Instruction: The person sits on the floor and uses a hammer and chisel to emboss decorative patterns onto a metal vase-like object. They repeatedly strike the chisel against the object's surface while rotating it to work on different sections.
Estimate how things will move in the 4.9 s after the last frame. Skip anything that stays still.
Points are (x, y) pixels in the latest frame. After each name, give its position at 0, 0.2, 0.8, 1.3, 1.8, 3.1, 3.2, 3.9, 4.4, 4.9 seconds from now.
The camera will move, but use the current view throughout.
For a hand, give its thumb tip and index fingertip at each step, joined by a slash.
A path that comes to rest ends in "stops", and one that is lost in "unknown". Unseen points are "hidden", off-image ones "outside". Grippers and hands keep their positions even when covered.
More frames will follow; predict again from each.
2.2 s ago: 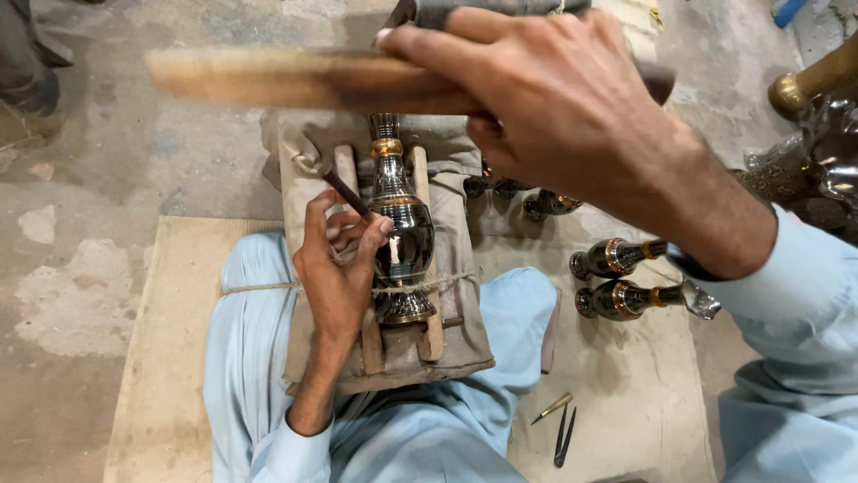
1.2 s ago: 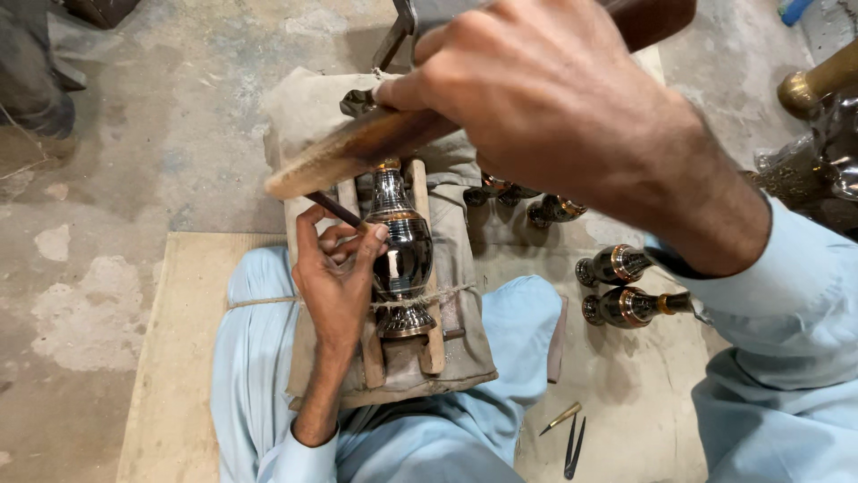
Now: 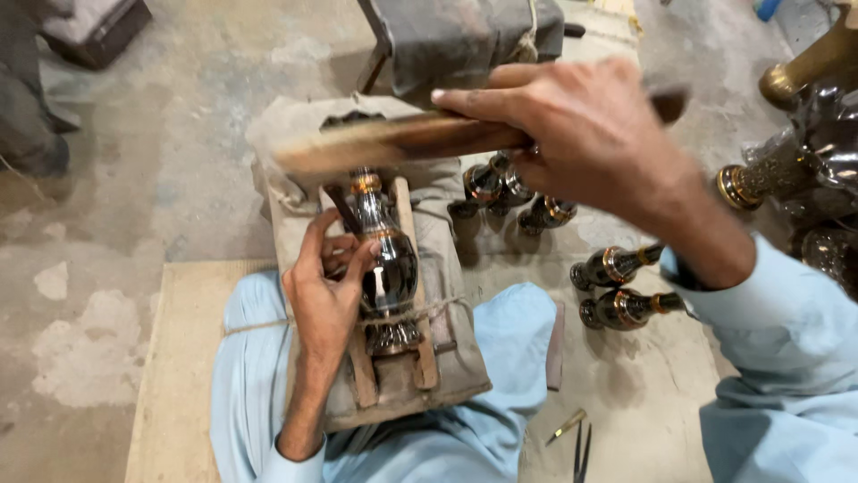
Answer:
long wooden mallet stick: (483, 131) (495, 144) (476, 138) (506, 207) (518, 230) (503, 207) (501, 179) (465, 157) (382, 161) (515, 177)
thin dark metal chisel: (350, 219) (358, 215) (384, 212) (406, 220) (401, 234) (397, 237) (396, 234) (351, 236) (328, 255) (342, 240)
left hand: (373, 243)/(342, 209) (376, 243)/(352, 206) (388, 247)/(374, 201) (395, 253)/(399, 206) (389, 262)/(399, 215) (380, 264)/(391, 215) (388, 265)/(390, 217) (373, 263)/(345, 229) (363, 271)/(320, 246) (370, 259)/(333, 229)
right hand: (516, 135)/(450, 86) (509, 157)/(458, 107) (533, 196)/(498, 134) (549, 239)/(530, 173) (551, 266)/(531, 205) (549, 229)/(522, 172) (547, 226)/(527, 162) (501, 169)/(438, 119) (426, 153)/(345, 121) (519, 188)/(466, 155)

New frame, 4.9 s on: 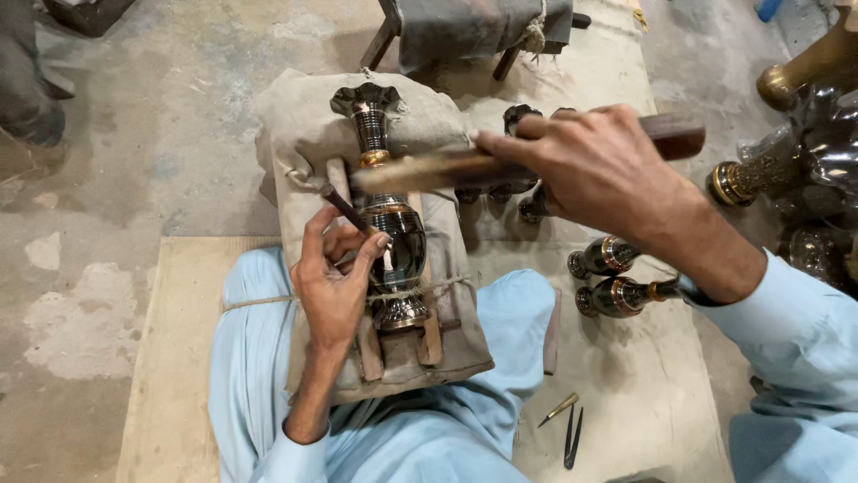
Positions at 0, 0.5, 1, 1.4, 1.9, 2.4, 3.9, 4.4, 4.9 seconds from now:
long wooden mallet stick: (530, 158) (454, 132) (447, 119) (519, 163) (535, 205) (516, 235) (489, 282) (466, 349) (453, 365)
thin dark metal chisel: (353, 216) (353, 218) (361, 211) (391, 211) (424, 220) (384, 206) (438, 228) (436, 256) (430, 265)
left hand: (380, 237)/(344, 205) (381, 239)/(344, 206) (386, 237)/(350, 203) (397, 241)/(383, 198) (407, 247)/(420, 199) (378, 231)/(382, 186) (415, 247)/(444, 215) (407, 256)/(448, 246) (398, 258)/(436, 254)
right hand: (534, 170)/(482, 134) (496, 140)/(431, 85) (521, 155)/(470, 89) (555, 184)/(515, 122) (554, 242)/(565, 182) (525, 280)/(533, 229) (464, 334)/(474, 319) (436, 382)/(450, 362) (431, 387)/(452, 382)

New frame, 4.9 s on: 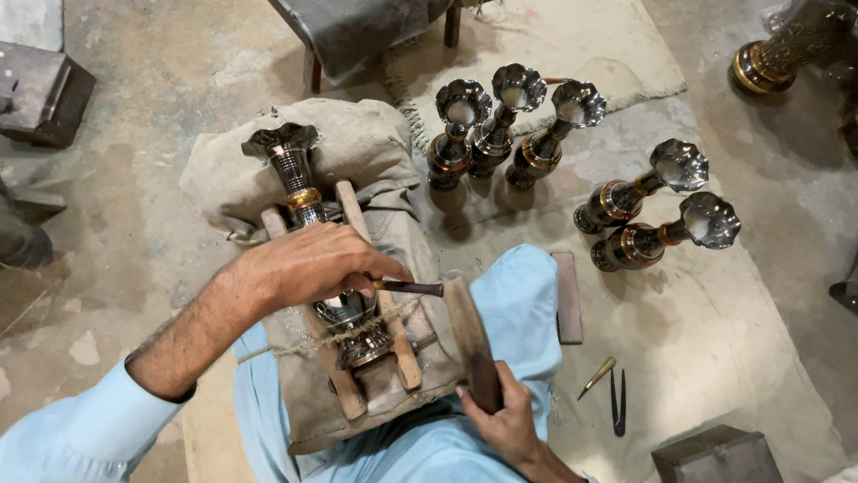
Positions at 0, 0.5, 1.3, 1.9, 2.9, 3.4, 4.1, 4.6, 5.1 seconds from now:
long wooden mallet stick: (479, 362) (495, 354) (499, 231) (462, 184) (418, 155) (464, 240) (516, 248) (512, 313) (477, 271)
thin dark metal chisel: (404, 287) (403, 288) (383, 247) (348, 226) (318, 237) (377, 235) (397, 252) (400, 288) (395, 251)
left hand: (368, 291)/(407, 273) (364, 287)/(410, 268) (363, 271)/(379, 228) (349, 261)/(337, 218) (343, 260)/(305, 226) (366, 271)/(373, 219) (360, 276)/(394, 236) (370, 292)/(401, 269) (376, 275)/(399, 235)
right hand: (461, 389)/(481, 379) (469, 383)/(485, 369) (505, 294)/(505, 243) (504, 205)/(464, 140) (470, 172)/(400, 108) (506, 257)/(469, 213) (498, 289)/(508, 260) (486, 306)/(498, 294) (484, 311)/(489, 279)

